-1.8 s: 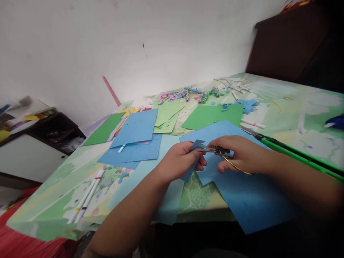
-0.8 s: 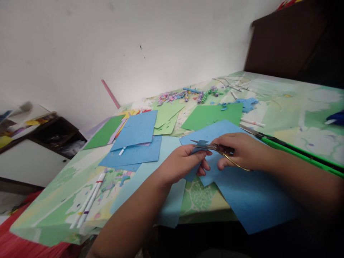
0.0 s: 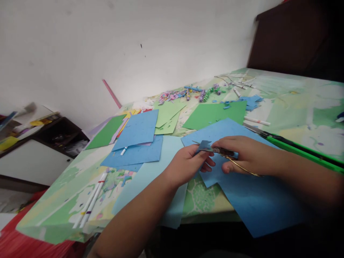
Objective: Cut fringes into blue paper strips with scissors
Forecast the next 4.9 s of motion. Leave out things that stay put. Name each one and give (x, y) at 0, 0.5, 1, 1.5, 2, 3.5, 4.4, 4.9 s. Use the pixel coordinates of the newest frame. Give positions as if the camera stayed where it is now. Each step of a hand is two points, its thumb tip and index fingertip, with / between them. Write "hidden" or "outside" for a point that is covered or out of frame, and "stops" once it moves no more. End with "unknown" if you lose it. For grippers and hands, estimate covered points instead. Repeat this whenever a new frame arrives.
gold-handled metal scissors: (223, 153) (225, 155) (224, 156) (227, 156) (227, 157) (226, 160) (227, 161) (229, 160)
fringed blue paper strip: (202, 153) (202, 153) (203, 152) (204, 157) (206, 157) stops
left hand: (210, 150)/(212, 158) (211, 151)/(211, 160) (210, 154)/(213, 166) (216, 158)/(216, 168) (213, 159)/(216, 168) (215, 160)/(216, 170) (215, 159)/(215, 172) (217, 159)/(217, 169)
right hand: (218, 170)/(215, 156) (219, 174)/(214, 159) (221, 176)/(214, 157) (223, 177)/(219, 158) (226, 180)/(214, 159) (221, 176)/(221, 160) (222, 180)/(217, 162) (222, 179)/(219, 160)

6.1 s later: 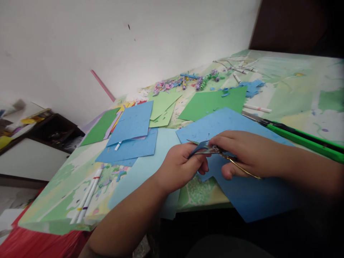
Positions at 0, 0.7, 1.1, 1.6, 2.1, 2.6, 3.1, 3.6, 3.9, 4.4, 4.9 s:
gold-handled metal scissors: (224, 154) (224, 154) (224, 154) (223, 156) (224, 156) (226, 156) (223, 147) (222, 148) (221, 148) (220, 148) (222, 151)
fringed blue paper strip: (199, 150) (199, 153) (198, 151) (198, 151) (200, 152) (201, 155) (194, 154) (186, 151) (186, 151) (185, 148) (195, 146)
left hand: (206, 154)/(207, 171) (210, 156)/(211, 165) (210, 154)/(210, 163) (207, 156)/(207, 174) (209, 156)/(209, 174) (211, 158)/(212, 169) (207, 147)/(207, 152) (198, 138)/(195, 144) (197, 139)/(196, 148) (196, 141)/(197, 150) (203, 149)/(204, 156)
right hand: (222, 178)/(210, 155) (219, 177)/(217, 154) (220, 179)/(212, 152) (217, 180)/(211, 155) (219, 181)/(215, 156) (220, 179)/(218, 155) (214, 166)/(215, 150) (215, 164)/(214, 152) (213, 164)/(213, 154) (214, 168)/(209, 150) (213, 173)/(211, 153)

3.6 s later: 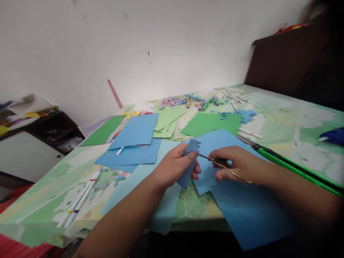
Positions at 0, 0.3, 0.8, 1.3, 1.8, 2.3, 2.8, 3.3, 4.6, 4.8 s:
gold-handled metal scissors: (219, 163) (219, 164) (218, 163) (220, 167) (219, 171) (219, 169) (218, 168) (220, 170) stops
fringed blue paper strip: (189, 162) (188, 162) (188, 160) (196, 159) (203, 163) (202, 164) (199, 163) (199, 161) (203, 166) (202, 166)
left hand: (200, 152)/(197, 157) (199, 152)/(197, 160) (198, 154)/(198, 162) (203, 162)/(204, 169) (202, 169)/(204, 182) (205, 168)/(204, 183) (208, 167)/(205, 178) (207, 163)/(204, 179) (213, 171)/(210, 180) (213, 170)/(210, 181)
right hand: (212, 177)/(212, 167) (211, 177)/(211, 169) (212, 180)/(207, 165) (211, 185)/(209, 168) (211, 191)/(204, 157) (211, 192)/(213, 170) (212, 192)/(213, 171) (212, 190)/(207, 167) (215, 193)/(217, 172) (215, 193)/(215, 170)

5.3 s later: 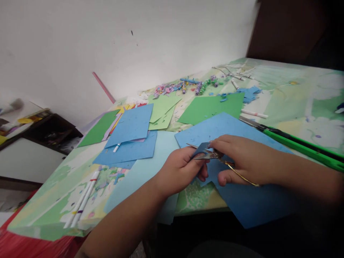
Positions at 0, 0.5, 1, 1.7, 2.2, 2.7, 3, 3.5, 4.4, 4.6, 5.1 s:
fringed blue paper strip: (199, 153) (201, 153) (200, 161) (198, 152) (201, 156) (198, 161) (197, 156) (199, 151) (204, 155) (203, 156) (198, 152)
left hand: (207, 156)/(207, 173) (207, 157)/(208, 169) (216, 162)/(211, 171) (208, 156)/(208, 176) (212, 157)/(210, 176) (214, 160)/(210, 165) (211, 156)/(209, 160) (206, 155)/(207, 166) (208, 160)/(207, 178) (209, 160)/(209, 174) (207, 157)/(207, 166)
right hand: (216, 185)/(209, 157) (215, 184)/(213, 159) (218, 186)/(218, 158) (215, 185)/(207, 155) (215, 183)/(212, 157) (216, 181)/(218, 158) (213, 174)/(216, 153) (215, 183)/(208, 157) (218, 189)/(211, 161) (217, 187)/(216, 161) (215, 182)/(213, 158)

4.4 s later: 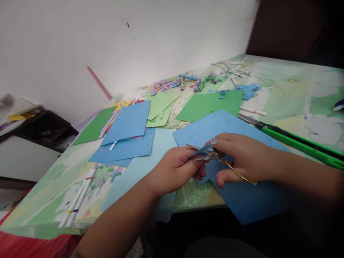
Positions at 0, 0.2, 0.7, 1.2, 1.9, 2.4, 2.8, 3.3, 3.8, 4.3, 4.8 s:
gold-handled metal scissors: (220, 158) (221, 157) (219, 153) (220, 154) (220, 156) (218, 152) (219, 154) (221, 157) (221, 153) (220, 153) (220, 149)
fringed blue paper strip: (202, 153) (201, 153) (196, 150) (197, 148) (197, 154) (191, 148) (195, 148) (196, 155) (192, 150) (196, 148) (193, 149)
left hand: (206, 158)/(205, 176) (207, 158)/(207, 171) (205, 155)/(205, 164) (203, 152)/(202, 164) (210, 159)/(207, 168) (201, 150)/(201, 156) (201, 153)/(202, 159) (206, 159)/(207, 169) (202, 150)/(202, 156) (203, 153)/(203, 161) (204, 152)/(204, 158)
right hand: (216, 187)/(209, 158) (215, 185)/(214, 159) (213, 180)/(211, 156) (212, 180)/(208, 157) (213, 182)/(216, 158) (208, 174)/(206, 154) (212, 179)/(212, 157) (213, 182)/(217, 159) (210, 174)/(206, 152) (211, 176)/(215, 158) (211, 172)/(214, 154)

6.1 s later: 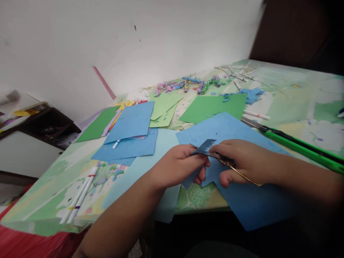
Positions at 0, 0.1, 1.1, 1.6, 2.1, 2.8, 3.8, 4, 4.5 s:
left hand: (209, 157)/(209, 168) (209, 159)/(210, 169) (207, 154)/(206, 161) (209, 159)/(209, 168) (213, 161)/(211, 163) (209, 155)/(207, 164) (211, 157)/(211, 166) (206, 151)/(205, 161) (209, 157)/(209, 168)
right hand: (218, 186)/(213, 163) (216, 184)/(215, 162) (214, 176)/(210, 157) (216, 182)/(217, 162) (218, 179)/(221, 160) (217, 180)/(215, 163) (218, 180)/(217, 161) (218, 180)/(211, 158) (222, 183)/(215, 161)

